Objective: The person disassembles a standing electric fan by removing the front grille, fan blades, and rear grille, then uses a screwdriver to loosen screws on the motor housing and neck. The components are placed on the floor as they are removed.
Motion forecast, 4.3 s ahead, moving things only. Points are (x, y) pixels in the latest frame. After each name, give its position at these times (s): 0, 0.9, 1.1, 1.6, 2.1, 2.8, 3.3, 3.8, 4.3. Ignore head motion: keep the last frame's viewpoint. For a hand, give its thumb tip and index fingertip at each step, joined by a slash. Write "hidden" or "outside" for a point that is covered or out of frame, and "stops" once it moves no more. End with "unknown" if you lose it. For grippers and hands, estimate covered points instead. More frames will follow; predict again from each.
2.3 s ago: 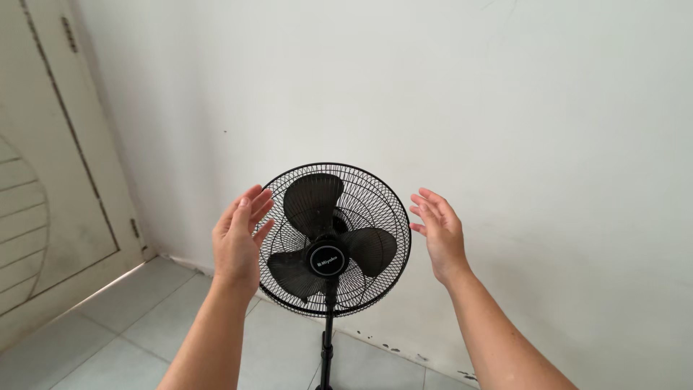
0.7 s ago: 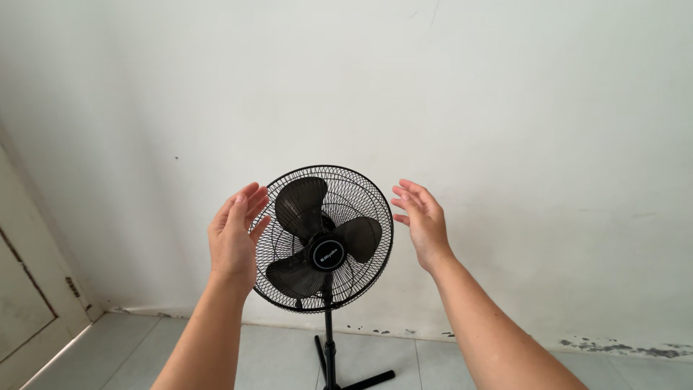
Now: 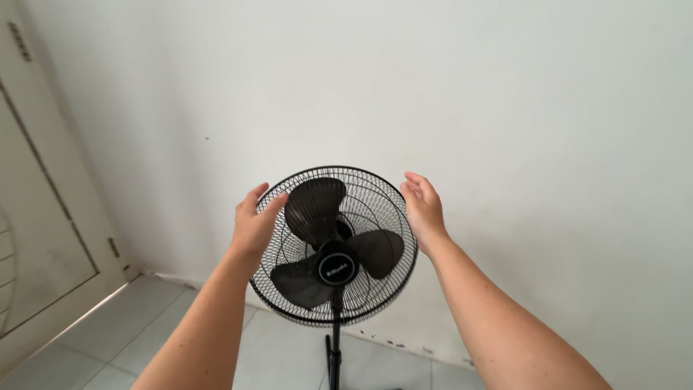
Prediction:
black wire front fan grille: (336, 253) (336, 258) (333, 263) (325, 262) (324, 261) (336, 262) (329, 264) (324, 262) (321, 265)
left hand: (282, 197)/(266, 187) (278, 232)/(237, 222) (268, 231)/(232, 222) (270, 238)/(243, 270) (275, 220)/(222, 209) (279, 233)/(258, 280) (318, 258)/(270, 290) (326, 269)/(275, 288) (324, 271)/(291, 286)
right hand: (403, 182)/(405, 172) (393, 191)/(395, 194) (399, 189)/(403, 208) (398, 190)/(403, 211) (397, 190)/(405, 211) (382, 192)/(398, 200) (383, 192)/(396, 205) (387, 192)/(399, 208) (387, 193)/(396, 212)

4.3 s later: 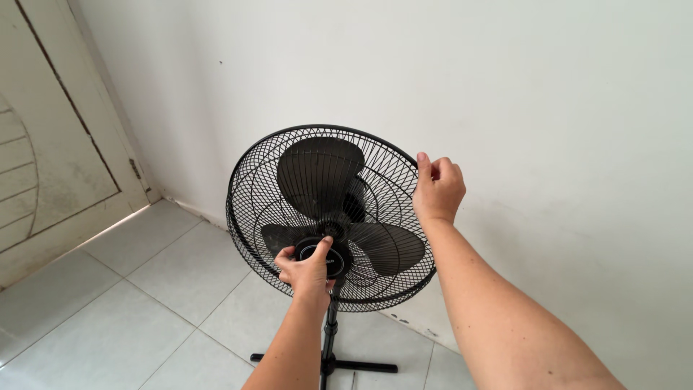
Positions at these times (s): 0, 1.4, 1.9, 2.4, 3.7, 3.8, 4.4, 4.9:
black wire front fan grille: (327, 232) (325, 237) (315, 231) (320, 251) (438, 315) (450, 326) (566, 341) (569, 333)
black grille retaining ring: (332, 214) (297, 309) (256, 304) (235, 187) (331, 257) (390, 265) (576, 319) (569, 321)
left hand: (331, 237)/(294, 247) (311, 262)/(274, 253) (273, 236)/(254, 241) (234, 162)/(228, 156) (389, 204)/(395, 186) (409, 228)/(419, 210) (566, 304)/(575, 307) (560, 368)/(573, 334)
right hand: (420, 156)/(427, 180) (361, 209)/(400, 163) (357, 189)/(385, 175) (334, 222)/(355, 195) (493, 307)/(504, 264) (513, 323)/(522, 278) (626, 382)/(659, 345) (628, 386)/(646, 355)

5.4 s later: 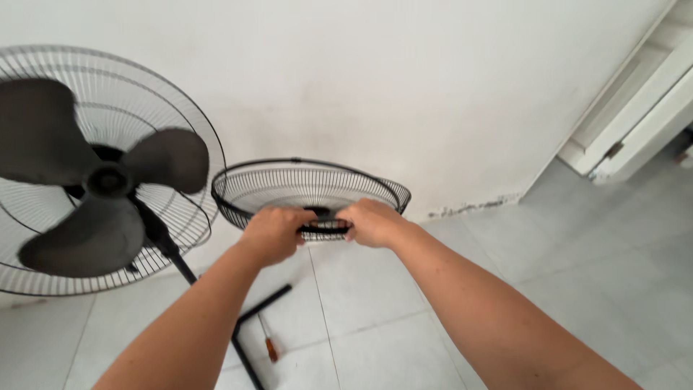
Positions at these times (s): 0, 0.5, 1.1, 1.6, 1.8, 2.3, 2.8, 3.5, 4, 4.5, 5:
black wire front fan grille: (312, 202) (333, 227) (343, 256) (346, 279) (348, 283) (350, 284) (304, 268) stops
black grille retaining ring: (310, 196) (338, 215) (345, 250) (347, 273) (348, 279) (351, 282) (345, 270) stops
black three-blade fan propeller: (108, 181) (108, 181) (108, 181) (108, 181) (108, 181) (108, 181) (108, 181) (108, 181) (108, 181) (108, 181) (122, 177)
left hand: (300, 240)/(310, 227) (312, 267)/(319, 256) (326, 291)/(335, 288) (332, 316)/(340, 313) (336, 325)/(343, 323) (334, 325)/(343, 321) (328, 276)/(331, 273) (295, 169)/(295, 152) (119, 141)/(105, 112) (120, 183)/(104, 161) (151, 189)/(124, 163)
right hand: (350, 237)/(346, 234) (346, 267)/(346, 262) (357, 289)/(353, 287) (362, 313)/(359, 313) (366, 324)/(362, 323) (379, 324)/(374, 324) (361, 294)/(356, 289) (319, 164)/(311, 152) (226, 89)/(204, 72) (200, 132)/(178, 112) (195, 124)/(160, 81)

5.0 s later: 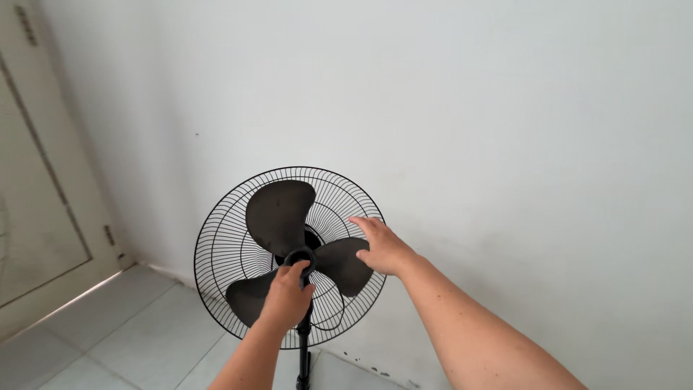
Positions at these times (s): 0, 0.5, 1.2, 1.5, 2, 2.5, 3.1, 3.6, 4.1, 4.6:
black three-blade fan propeller: (300, 261) (281, 268) (291, 274) (297, 275) (299, 279) (298, 281) (302, 278) stops
left hand: (312, 288)/(306, 263) (301, 285)/(281, 261) (300, 276)/(279, 264) (308, 278)/(286, 266) (307, 280)/(291, 279) (305, 282)/(289, 278) (297, 286)/(291, 280) (311, 277)/(298, 289) (301, 269)/(304, 283) (313, 280)/(295, 285)
right hand: (359, 255)/(351, 219) (331, 259)/(324, 221) (338, 279)/(333, 268) (338, 279)/(335, 276) (343, 283)/(333, 280) (340, 285)/(330, 281) (349, 279)/(335, 277) (346, 274)/(335, 272) (351, 283)/(335, 281) (351, 291)/(337, 288)

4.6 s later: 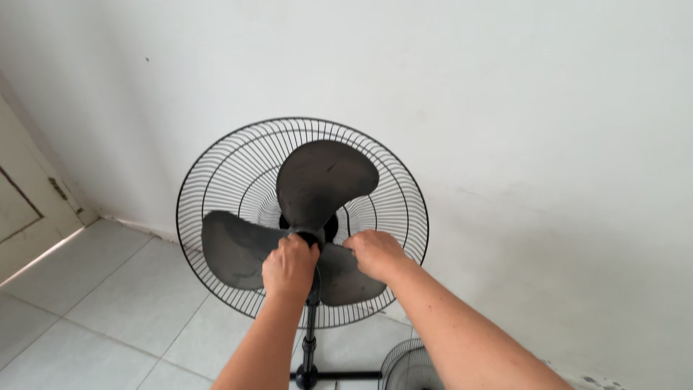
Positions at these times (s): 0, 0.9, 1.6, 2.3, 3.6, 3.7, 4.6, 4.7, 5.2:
black three-blade fan propeller: (305, 242) (310, 242) (314, 235) (309, 228) (309, 224) (309, 225) (307, 218) (307, 220) (300, 223)
left hand: (317, 245)/(295, 251) (323, 245)/(303, 256) (300, 219)/(307, 181) (300, 229)/(295, 222) (291, 217)/(308, 212) (292, 215)/(309, 212) (303, 220)/(302, 206) (293, 220)/(295, 203) (275, 243)/(280, 228)
right hand: (363, 256)/(347, 252) (371, 243)/(352, 239) (321, 247)/(334, 236) (308, 240)/(330, 250) (320, 218)/(321, 235) (304, 226)/(321, 234) (295, 224)/(307, 218) (298, 235)/(311, 238) (300, 218)/(306, 238)

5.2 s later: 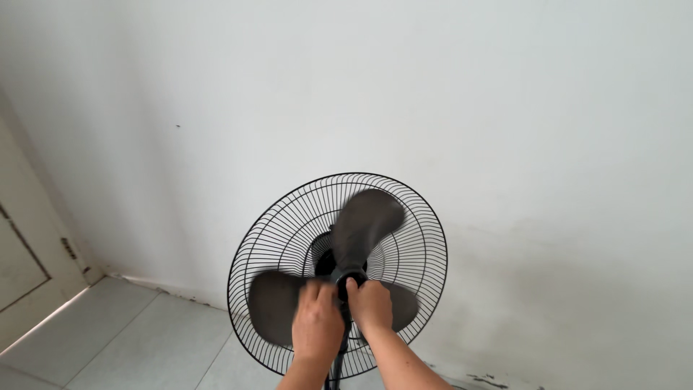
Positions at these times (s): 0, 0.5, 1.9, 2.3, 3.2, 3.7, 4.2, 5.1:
left hand: (330, 307)/(331, 291) (335, 313)/(327, 278) (343, 288)/(330, 271) (352, 277)/(357, 237) (350, 310)/(335, 269) (344, 299)/(330, 265) (349, 299)/(349, 245) (355, 307)/(350, 318)
right hand: (350, 280)/(355, 298) (344, 279)/(359, 291) (353, 275)/(356, 299) (354, 280)/(362, 296) (361, 275)/(358, 290) (360, 276)/(361, 294) (362, 276)/(360, 298) (357, 288)/(365, 282)

